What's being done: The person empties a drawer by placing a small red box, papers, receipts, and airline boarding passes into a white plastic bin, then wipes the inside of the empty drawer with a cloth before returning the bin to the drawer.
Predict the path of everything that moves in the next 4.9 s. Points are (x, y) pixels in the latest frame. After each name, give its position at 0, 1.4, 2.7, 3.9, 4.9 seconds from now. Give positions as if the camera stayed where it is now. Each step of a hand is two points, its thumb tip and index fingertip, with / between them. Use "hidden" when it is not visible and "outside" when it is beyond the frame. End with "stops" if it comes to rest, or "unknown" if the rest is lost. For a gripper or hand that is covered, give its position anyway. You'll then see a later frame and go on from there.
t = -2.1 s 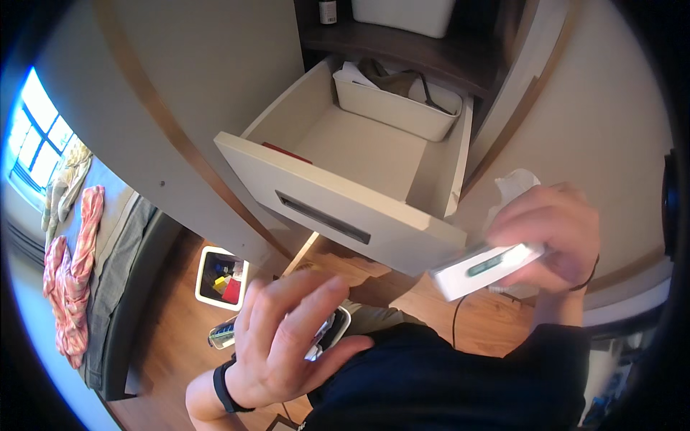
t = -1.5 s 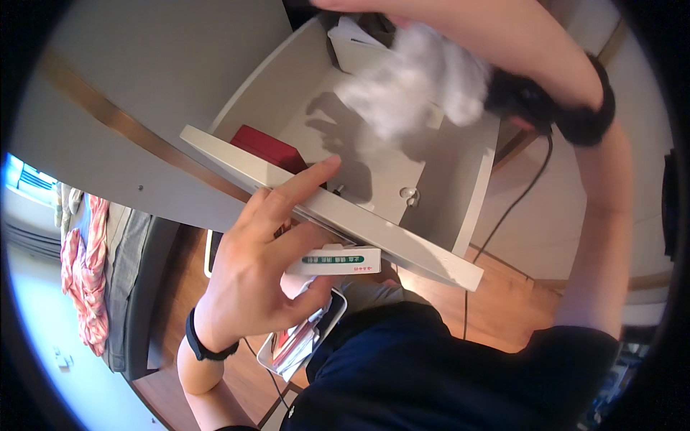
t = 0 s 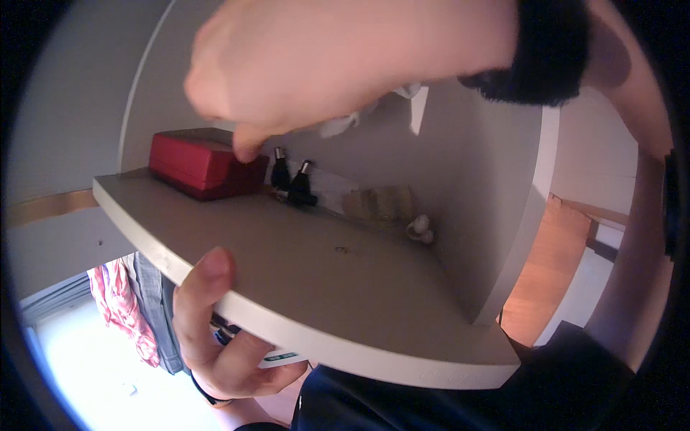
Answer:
green and white medicine box: (280, 358) (341, 292) (338, 304) (308, 337) (253, 348)
white cloth: (361, 113) (433, 122) (326, 43) (311, 58) outside
small red box: (205, 164) (205, 164) (205, 164) (205, 109) outside
small keys: (419, 228) (347, 113) hidden hidden hidden
left hand: (321, 325)/(279, 296) (321, 298)/(309, 291) (325, 300)/(309, 295) (308, 332)/(281, 313) (283, 351)/(268, 332)
right hand: (310, 122)/(310, 106) (365, 152)/(372, 115) outside (222, 102)/(235, 58) (351, 396)/outside

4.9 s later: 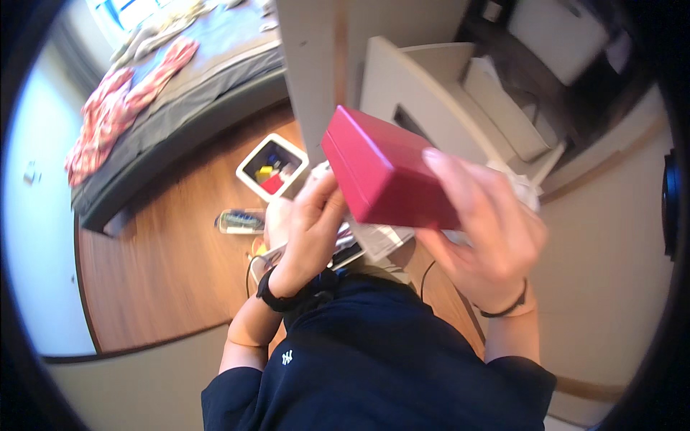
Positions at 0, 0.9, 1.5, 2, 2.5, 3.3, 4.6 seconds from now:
white cloth: (520, 189) (332, 244) (332, 227) (336, 191) (338, 229) (332, 236) (335, 251)
small red box: (388, 172) (293, 241) (293, 229) (295, 233) (300, 243) (324, 288) (313, 273)
left hand: (351, 194)/(352, 176) (320, 291)/(303, 233) (315, 261)/(300, 218) (324, 259)/(306, 222) (310, 267)/(317, 234) (336, 326)/(347, 262) (315, 305)/(341, 257)
right hand: (428, 219)/(438, 156) (310, 275)/(283, 212) (314, 254)/(288, 200) (323, 248)/(296, 209) (326, 259)/(305, 207) (341, 294)/(303, 259) (344, 283)/(294, 233)

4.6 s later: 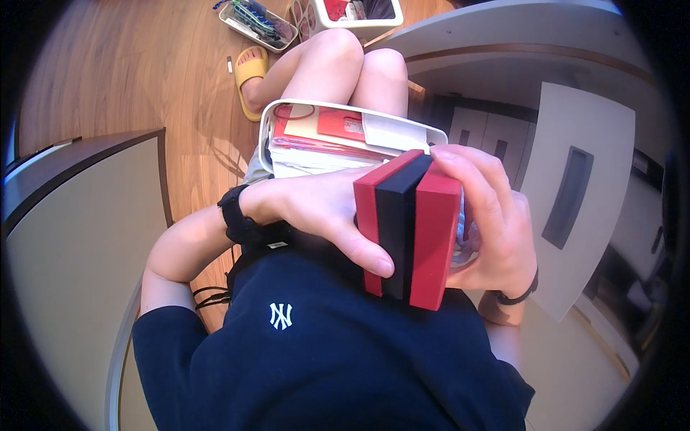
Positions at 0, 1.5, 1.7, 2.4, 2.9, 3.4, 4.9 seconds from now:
green and white medicine box: hidden (344, 44) (351, 27) (340, 31) (372, 43) (358, 29) outside
white cloth: (466, 232) (457, 174) (446, 160) (432, 135) (464, 125) (433, 156) (442, 145)
small red box: (408, 228) (463, 106) (437, 87) (391, 78) (384, 76) stops
left hand: (387, 283)/(433, 214) (324, 41)/(347, 1) (302, 41)/(327, 16) (311, 76)/(304, 65) (348, 98)/(337, 91) (379, 114)/(359, 100) outside
right hand: (416, 251)/(437, 155) (436, 135)/(495, 72) (423, 122)/(462, 54) (379, 94)/(373, 47) (422, 118)/(430, 96) (433, 108)/(432, 87) (460, 129)/(465, 111)

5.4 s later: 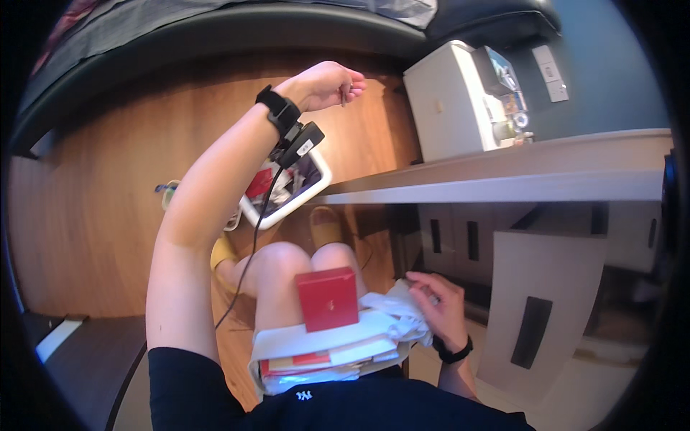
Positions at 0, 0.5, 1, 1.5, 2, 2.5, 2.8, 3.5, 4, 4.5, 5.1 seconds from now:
white cloth: (401, 315) (423, 332) (404, 407) (405, 396) (414, 371) (420, 362) (404, 364) (400, 361) (396, 373) (397, 366) (401, 365)
small keys: (343, 96) (319, 238) (369, 412) (392, 379) (403, 345) (411, 335) (396, 340) (396, 331) (392, 357) (390, 343) (390, 336)
stack of papers and red envelopes: (327, 358) (327, 358) (327, 358) (333, 351) (334, 333) (342, 333) (340, 332) (334, 329) (322, 334) (320, 340) (320, 340)
black wallet: hidden hidden hidden hidden (345, 356) (345, 356) (345, 356) (344, 348) (338, 357) (328, 353) (323, 367)
white medical record papers: (313, 378) (313, 378) (313, 378) (313, 378) (326, 351) (330, 356) (330, 354) hidden hidden (318, 374) (318, 374)
left hand: (350, 88)/(362, 79) (328, 248)/(327, 206) (360, 413)/(363, 414) (335, 380)/(348, 358) (316, 349)/(312, 326) (308, 345)/(312, 347) (308, 359)/(319, 356) (311, 372)/(320, 356) (308, 368)/(316, 350) (324, 371)/(330, 353) (369, 366)/(369, 351)
right hand: (412, 291)/(410, 273) (441, 307)/(440, 291) (394, 406)/(392, 389) (398, 380)/(402, 373) (419, 349)/(421, 346) (426, 340)/(428, 337) (403, 341)/(407, 338) (401, 333)/(404, 331) (402, 356)/(406, 353) (399, 345)/(405, 343) (401, 338)/(404, 334)

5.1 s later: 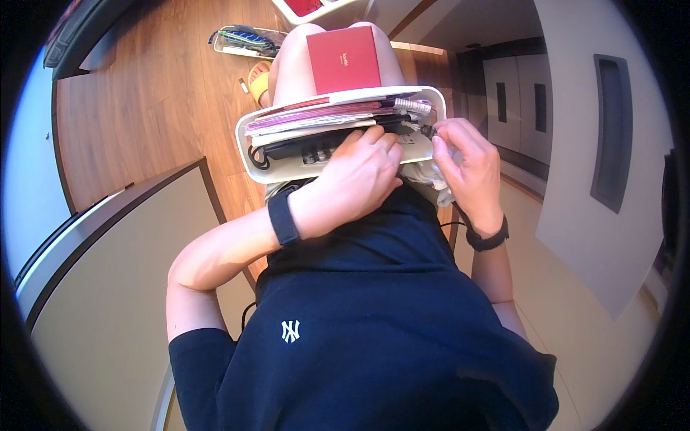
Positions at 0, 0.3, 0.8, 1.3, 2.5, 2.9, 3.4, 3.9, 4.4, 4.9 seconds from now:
white cloth: (433, 181) (434, 179) (434, 179) (435, 178) (428, 180) (438, 178) (409, 197) (450, 183) (458, 172) (461, 184)
small keys: (424, 130) (426, 130) (430, 129) (433, 128) (415, 143) hidden hidden hidden hidden hidden
stack of papers and red envelopes: (336, 115) (336, 115) (336, 115) (336, 115) (348, 108) (351, 112) hidden hidden hidden (248, 149)
white medical record papers: (313, 130) (313, 130) (313, 130) (313, 130) (323, 120) (325, 128) (323, 142) (336, 144) (320, 123) (385, 136)
left hand: (394, 179)/(397, 152) (389, 177)/(388, 145) (394, 176)/(387, 149) (388, 206)/(406, 182) (296, 113)/(289, 110) (297, 133)/(295, 123) (266, 118)/(262, 105) (268, 143)/(307, 107) (215, 108)/(264, 77) (308, 256)/(323, 85)
right hand: (438, 138)/(442, 134) (440, 138)/(443, 134) (441, 135)/(445, 131) (444, 135)/(447, 130) (431, 150)/(440, 150) (431, 146)/(453, 150) (413, 161)/(398, 124) (442, 90)/(432, 97) (445, 96)/(450, 111) (473, 74)/(463, 92)

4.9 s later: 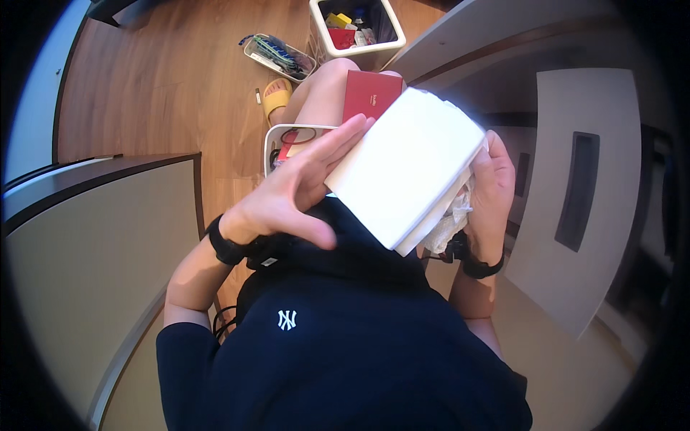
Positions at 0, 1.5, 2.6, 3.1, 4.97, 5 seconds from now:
white cloth: (453, 221) (418, 237) (435, 250) (430, 249) hidden hidden
white medical record papers: (408, 170) (396, 148) (348, 132) (345, 131) (352, 235) (351, 239)
left hand: (332, 252)/(363, 117) (386, 133)/(357, 95) (231, 85)/(288, 74) (212, 84)/(276, 72) (317, 205)/(316, 191) (316, 208)/(315, 192)
right hand: (479, 138)/(468, 151) (432, 194)/(409, 142) (469, 140)/(439, 142) (476, 140)/(444, 135) (349, 198)/(348, 203) (352, 196)/(348, 204)

